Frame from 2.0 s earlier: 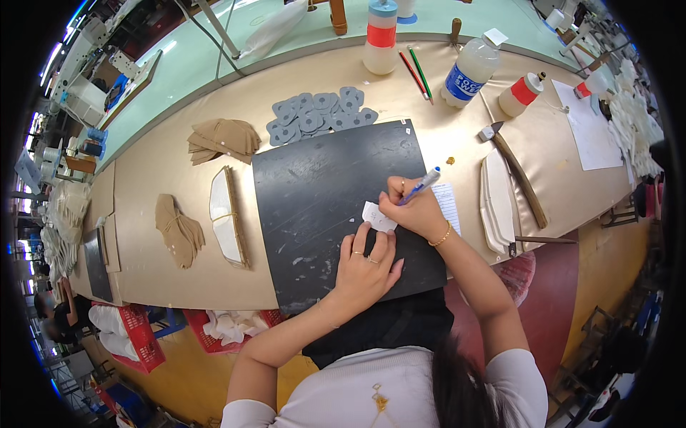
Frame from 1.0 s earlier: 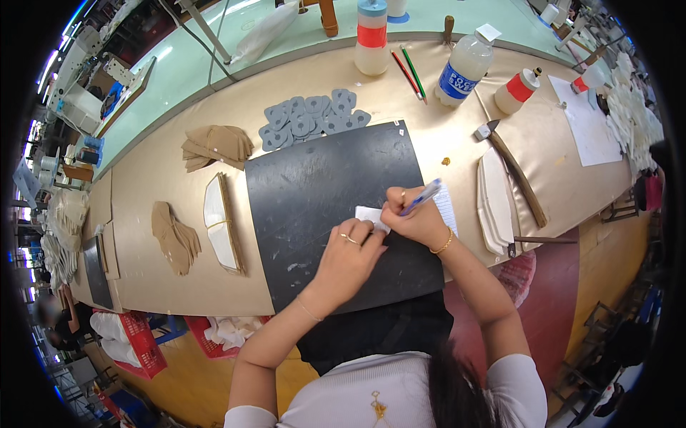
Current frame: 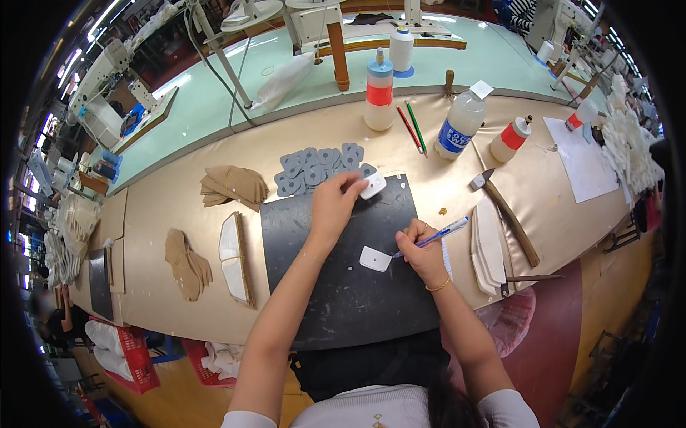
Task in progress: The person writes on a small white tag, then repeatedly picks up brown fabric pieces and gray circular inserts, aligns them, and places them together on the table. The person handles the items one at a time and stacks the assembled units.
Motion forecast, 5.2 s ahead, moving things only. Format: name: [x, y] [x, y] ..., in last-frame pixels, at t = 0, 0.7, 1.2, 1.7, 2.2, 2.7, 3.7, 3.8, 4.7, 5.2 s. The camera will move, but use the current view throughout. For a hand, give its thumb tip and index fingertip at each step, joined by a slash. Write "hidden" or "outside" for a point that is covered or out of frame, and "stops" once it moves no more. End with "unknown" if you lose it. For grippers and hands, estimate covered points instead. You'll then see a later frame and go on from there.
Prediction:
blue and white pen: [433, 238] [398, 230] [399, 233] [404, 226] [411, 236] [413, 233] [434, 223] [434, 224] [405, 217] [406, 216]
small white tag: [372, 186] [372, 167] stops
small white tag: [375, 259] [373, 260] [374, 260] [376, 257] [375, 258] [375, 257] [372, 175] stops
left hand: [365, 184]/[359, 178] [385, 298]/[383, 273] [385, 298]/[385, 272] [384, 297]/[384, 272] [383, 298]/[383, 272] [381, 295]/[384, 272] [371, 185]/[363, 162] [376, 229]/[371, 207] [387, 286]/[389, 259] unknown
right hand: [394, 234]/[411, 246] [359, 238]/[382, 244] [367, 239]/[382, 244] [371, 236]/[388, 242] [379, 243]/[394, 247] [381, 242]/[399, 246] [396, 219]/[411, 232] [398, 218]/[414, 232] [375, 223]/[388, 228] [376, 221]/[390, 227]

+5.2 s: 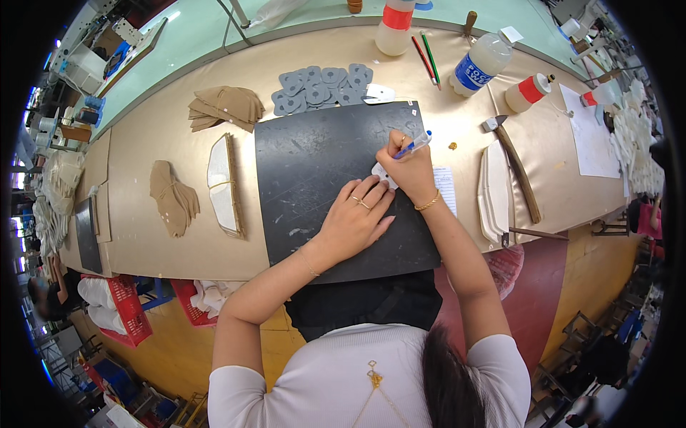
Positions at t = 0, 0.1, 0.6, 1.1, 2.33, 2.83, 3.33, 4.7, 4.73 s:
blue and white pen: [413, 146] [412, 145] [428, 165] [432, 164] [441, 120] hidden hidden [427, 135] [427, 135]
small white tag: [384, 175] [384, 175] [385, 174] [386, 175] [346, 187] [352, 202] [356, 173] [360, 201] [360, 201]
banded bundle of white pieces: [224, 185] [224, 185] [224, 185] [224, 185] [224, 185] [224, 185] [239, 180] [333, 224] [332, 223]
right hand: [380, 148]/[395, 156] [380, 148]/[396, 156] [392, 161]/[408, 172] [396, 161]/[411, 172] [433, 134]/[441, 123] [359, 199]/[359, 190] [363, 175]/[360, 168] [370, 192]/[367, 190] [367, 193]/[364, 191]

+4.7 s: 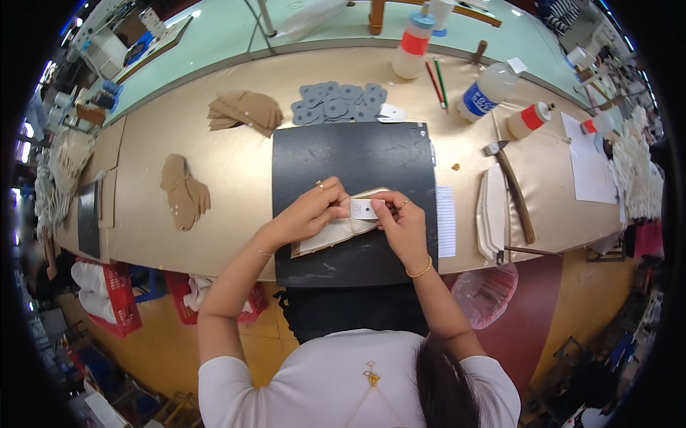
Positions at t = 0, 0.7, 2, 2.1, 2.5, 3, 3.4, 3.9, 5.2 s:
small white tag: [364, 209] [349, 220] hidden hidden hidden hidden hidden hidden hidden
banded bundle of white pieces: [338, 227] [351, 211] [153, 230] stops
stack of brown fabric pieces: [184, 192] hidden [186, 188] [181, 189] [266, 180] [315, 212] [320, 212] [340, 221] [318, 156]
yellow rubber band: [181, 184] hidden hidden hidden hidden [316, 214] [320, 208] [435, 137] [449, 139]
left hand: [347, 216]/[338, 210] [341, 231]/[329, 202] [176, 178]/[179, 195] [176, 176]/[177, 188] [237, 179]/[251, 166] [322, 220]/[316, 193] [318, 227]/[319, 203] [318, 247]/[333, 210] [275, 176]/[262, 158]
right hand: [372, 202]/[369, 200] [382, 210]/[377, 194] [383, 211]/[377, 207] [382, 211]/[376, 207] [381, 205]/[377, 200] [339, 203]/[334, 192] [350, 207]/[351, 201] [434, 137]/[435, 137] [391, 122]/[390, 107]

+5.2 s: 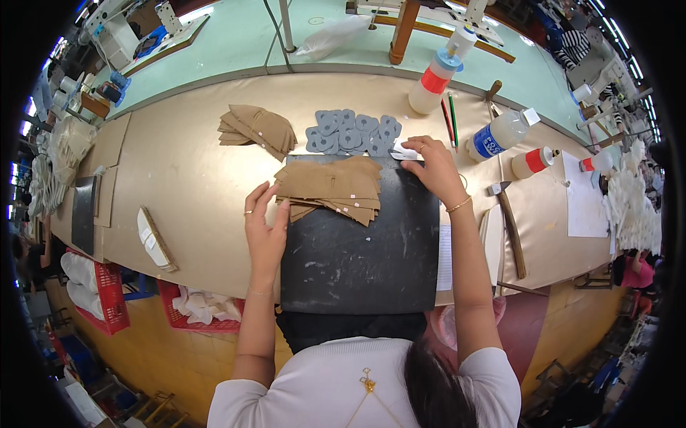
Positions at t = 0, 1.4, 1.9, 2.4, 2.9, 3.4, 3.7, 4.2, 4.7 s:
small white tag: [405, 155] hidden [419, 140] stops
stack of brown fabric pieces: [330, 188] [333, 191] [336, 188] [334, 186] [331, 192] [313, 195] [329, 190] stops
gray insert with dark dot: hidden [402, 130] [365, 253] stops
brown fabric piece with cutout: hidden hidden hidden hidden hidden [313, 179] [339, 180] [368, 306] [367, 289]
left hand: [286, 204]/[274, 184] [315, 190]/[299, 179] [314, 185]/[299, 176] [312, 178]/[299, 169] [315, 183]/[311, 179] [309, 166]/[301, 170] [308, 173]/[299, 173] [366, 295]/[361, 275] [351, 298]/[340, 301]
right hand: [404, 160]/[404, 144] [398, 138]/[399, 118] [365, 256]/[361, 238] [360, 204]/[360, 186] [335, 184]/[324, 161] [323, 180]/[322, 177] [385, 194]/[385, 188] [375, 297]/[371, 290] [386, 289]/[394, 288]

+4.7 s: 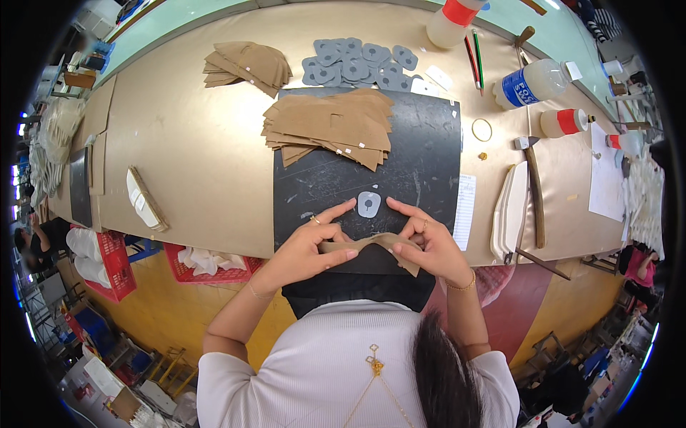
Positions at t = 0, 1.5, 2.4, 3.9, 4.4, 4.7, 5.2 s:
gray insert with dark dot: [369, 204] [369, 204] [369, 204] [368, 205] [367, 209] [369, 205] [442, 175]
brown fabric piece with cutout: [372, 244] [367, 209] [367, 208] [366, 205] [359, 208] [362, 207] [431, 177]
left hand: [354, 255]/[341, 258] [350, 216]/[344, 200] [350, 214]/[344, 197] [357, 231]/[366, 216] [355, 236]/[368, 215] [311, 147]/[312, 119] [316, 122]/[304, 119]
right hand: [394, 245]/[403, 245] [389, 212]/[399, 209] [391, 211]/[398, 208] [394, 210]/[378, 188] [389, 213]/[377, 187] [400, 212]/[407, 185] [473, 155]/[481, 143]

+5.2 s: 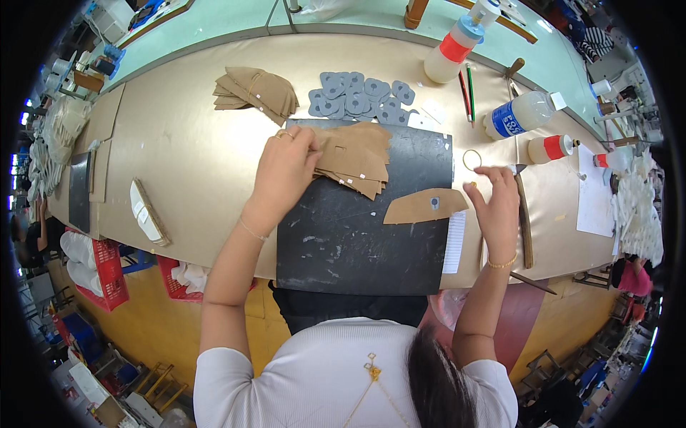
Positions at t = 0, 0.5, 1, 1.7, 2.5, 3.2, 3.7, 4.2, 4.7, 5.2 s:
brown fabric piece with cutout: [341, 144] [406, 287] [365, 279] [365, 285] [358, 272] [353, 249] stops
gray insert with dark dot: hidden [386, 113] [383, 111] [350, 244] stops
left hand: [320, 152]/[310, 148] [399, 285]/[388, 275] [354, 280]/[354, 263] [351, 290]/[353, 280] [344, 278]/[341, 274] [338, 250]/[324, 231] stops
right hand: [463, 183]/[471, 173] [387, 119]/[382, 106] [384, 113]/[382, 105] [353, 242]/[349, 227] [381, 264]/[381, 258] [372, 254]/[377, 243] stops

